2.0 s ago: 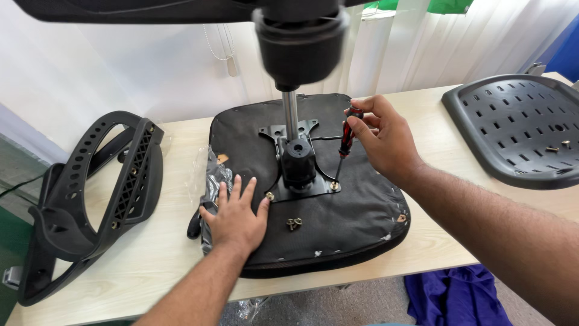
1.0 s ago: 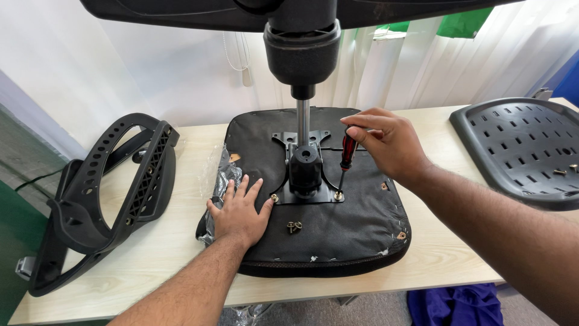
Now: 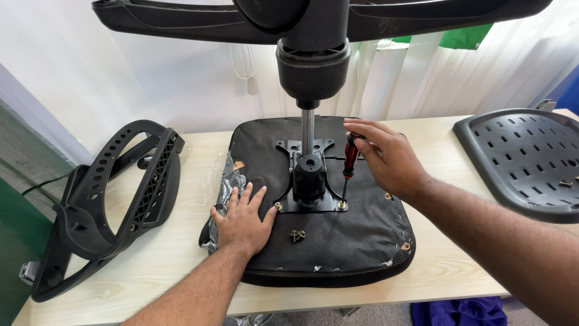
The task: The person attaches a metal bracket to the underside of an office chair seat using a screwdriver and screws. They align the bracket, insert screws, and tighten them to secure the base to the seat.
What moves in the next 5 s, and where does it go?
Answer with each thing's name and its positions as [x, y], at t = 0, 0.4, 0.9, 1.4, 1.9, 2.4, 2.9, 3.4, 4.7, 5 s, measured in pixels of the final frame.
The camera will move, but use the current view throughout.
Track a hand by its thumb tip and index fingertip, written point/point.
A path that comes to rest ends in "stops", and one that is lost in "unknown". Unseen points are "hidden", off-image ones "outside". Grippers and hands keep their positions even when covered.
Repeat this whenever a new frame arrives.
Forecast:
red and black screwdriver: [349, 167] [351, 166] [349, 157] [290, 164] [283, 168] [283, 167] [286, 163] [272, 168] stops
right hand: [353, 140]/[344, 122] [355, 142]/[347, 127] [354, 135]/[353, 119] [297, 145]/[296, 130] [286, 152]/[284, 136] [285, 151]/[283, 136] [287, 145]/[286, 130] [276, 146]/[263, 136] [261, 152]/[248, 136] [263, 155]/[257, 135]

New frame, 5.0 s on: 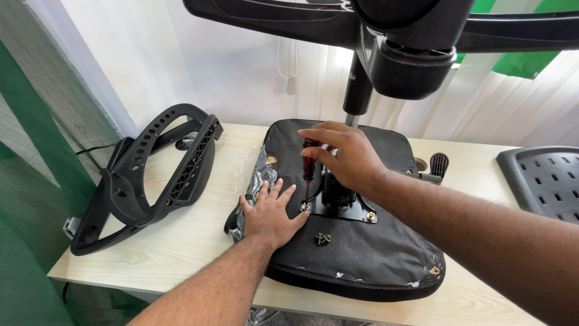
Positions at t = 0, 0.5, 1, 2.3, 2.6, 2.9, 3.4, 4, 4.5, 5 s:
red and black screwdriver: [308, 170] [308, 169] [308, 170] [326, 212] [250, 202] [211, 233] [220, 228] [210, 232] stops
left hand: [308, 216]/[292, 189] [308, 216]/[292, 189] [309, 216]/[292, 189] [315, 208]/[323, 214] [246, 199]/[249, 202] [212, 230]/[203, 240] [221, 236]/[208, 242] [326, 274]/[305, 233] [302, 270]/[295, 229] [282, 262]/[287, 224]
right hand: [306, 155]/[302, 135] [308, 143]/[300, 133] [306, 147]/[301, 138] [353, 230]/[351, 226] [335, 226]/[332, 220] [389, 196]/[386, 199] [391, 207]/[383, 189] [380, 207]/[378, 188] [380, 218]/[382, 195] [390, 235]/[396, 227]

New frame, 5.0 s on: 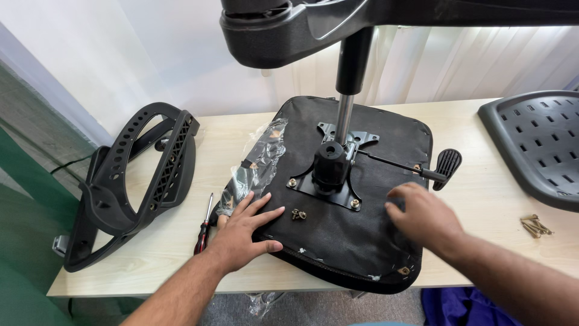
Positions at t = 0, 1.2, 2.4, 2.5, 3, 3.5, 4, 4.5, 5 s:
office chair seat with base: [333, 184] [340, 190] [345, 182] [344, 180] [348, 186] [342, 181] [342, 179] [341, 181] [342, 185]
left hand: [283, 252]/[283, 213] [267, 230]/[228, 201] [343, 263]/[310, 208] [349, 284]/[318, 207] [307, 268]/[307, 200] [267, 248]/[240, 227] [346, 232]/[288, 222] [319, 236]/[278, 218] [301, 234]/[265, 213]
right hand: [388, 207]/[393, 198] [390, 192]/[396, 204] [420, 171]/[418, 150] [420, 175]/[417, 155] [417, 193]/[422, 169] [413, 194]/[415, 177] [406, 160]/[405, 136] [405, 185]/[408, 158] [408, 197]/[410, 175]

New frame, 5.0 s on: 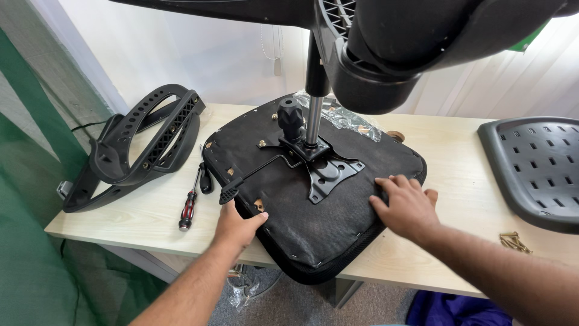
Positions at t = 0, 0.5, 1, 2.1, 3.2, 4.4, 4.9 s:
office chair seat with base: [308, 175] [305, 175] [307, 176] [313, 179] [315, 178] [319, 177] [321, 181]
left hand: [265, 215]/[239, 193] [298, 211]/[252, 193] [295, 212]/[254, 189] [261, 196]/[251, 166] [280, 187]/[281, 187] [290, 188]/[288, 173] [288, 187]/[290, 172]
right hand: [372, 199]/[379, 181] [371, 170]/[373, 150] [378, 182]/[380, 159] [357, 208]/[367, 192] [349, 189]/[353, 192] [378, 185]/[385, 167] [379, 199]/[388, 180]

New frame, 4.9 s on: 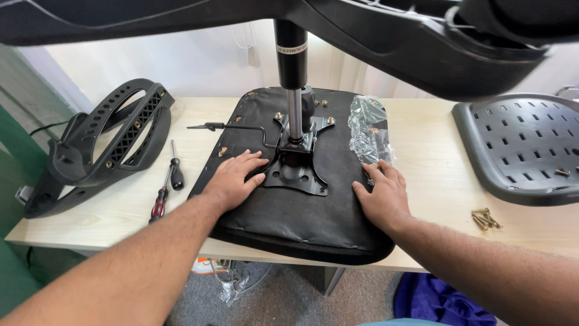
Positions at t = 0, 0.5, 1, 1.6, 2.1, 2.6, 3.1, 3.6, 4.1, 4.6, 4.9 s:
office chair seat with base: [299, 168] [294, 167] [293, 169] [291, 165] [291, 165] [288, 170] [286, 168] [287, 171] [282, 170] [285, 169] [286, 166]
pair of short brass screws: [321, 102] [321, 102] [321, 102] [330, 106] [335, 109] [319, 132] [297, 163] [264, 190] [272, 195] stops
left hand: [263, 176]/[266, 159] [252, 166]/[261, 154] [251, 166]/[261, 153] [251, 161]/[260, 149] [251, 161]/[259, 150] [249, 164]/[257, 152] [240, 173]/[244, 160] [234, 182]/[229, 159] [229, 185]/[223, 165] [236, 194]/[225, 173] [240, 200]/[226, 179]
right hand: [356, 184]/[366, 164] [341, 204]/[357, 177] [355, 134]/[355, 122] [337, 109]/[320, 98] [337, 112]/[332, 111] [348, 117]/[347, 117] [297, 165]/[295, 161] [264, 195]/[263, 184] [305, 194]/[307, 184] [324, 184]/[322, 177] [329, 177]/[326, 171]

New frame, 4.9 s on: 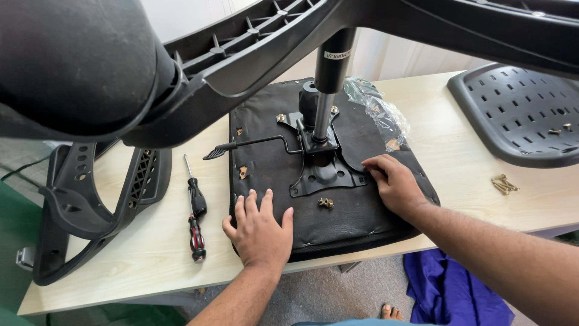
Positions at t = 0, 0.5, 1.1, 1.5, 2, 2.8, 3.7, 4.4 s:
left hand: [288, 211]/[265, 191] [287, 183]/[285, 185] stops

